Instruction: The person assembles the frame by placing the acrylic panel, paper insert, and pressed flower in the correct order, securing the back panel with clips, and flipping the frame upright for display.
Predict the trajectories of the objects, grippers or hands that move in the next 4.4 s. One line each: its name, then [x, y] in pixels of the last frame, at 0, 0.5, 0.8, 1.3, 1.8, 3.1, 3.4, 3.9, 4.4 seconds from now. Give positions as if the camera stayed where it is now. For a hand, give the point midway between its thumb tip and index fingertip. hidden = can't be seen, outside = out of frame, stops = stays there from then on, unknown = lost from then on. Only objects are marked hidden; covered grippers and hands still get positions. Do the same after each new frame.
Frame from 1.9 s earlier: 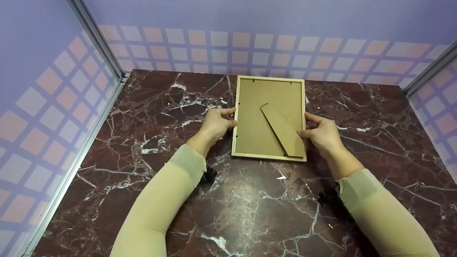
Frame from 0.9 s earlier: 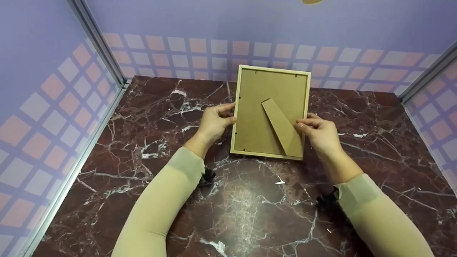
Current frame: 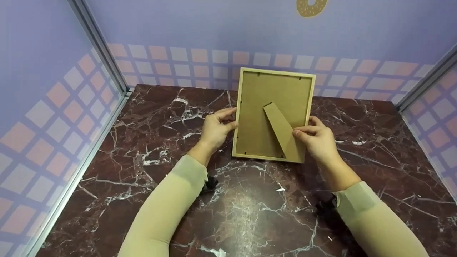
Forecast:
wooden picture frame with pressed flowers: [273, 116] [277, 109] [277, 106] [279, 106] [279, 111] stops
right hand: [290, 127] [291, 125] [292, 122] [289, 127] [286, 133] [325, 95] [325, 91] [326, 86] [325, 86]

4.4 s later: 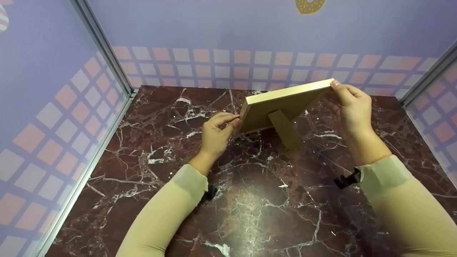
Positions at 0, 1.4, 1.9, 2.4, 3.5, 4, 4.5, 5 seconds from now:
wooden picture frame with pressed flowers: [281, 108] [289, 108] [289, 108] [290, 108] [294, 110] [290, 113] [292, 116] [290, 118]
left hand: [238, 116] [259, 134] [259, 134] [261, 137] [268, 139] [268, 137] [240, 118] [240, 116]
right hand: [325, 82] [321, 68] [318, 76] [319, 78] [296, 109] [312, 108] [330, 102] [335, 95]

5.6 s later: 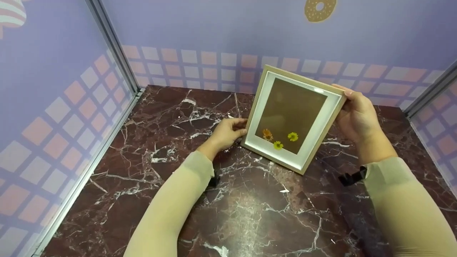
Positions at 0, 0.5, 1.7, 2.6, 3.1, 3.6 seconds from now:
wooden picture frame with pressed flowers: [292, 119] [288, 116] [287, 117] [282, 124] [282, 124] [286, 122]
left hand: [245, 124] [243, 129] [243, 132] [243, 135] stops
right hand: [333, 86] [324, 76] [324, 76] [318, 84] [316, 86] [327, 83]

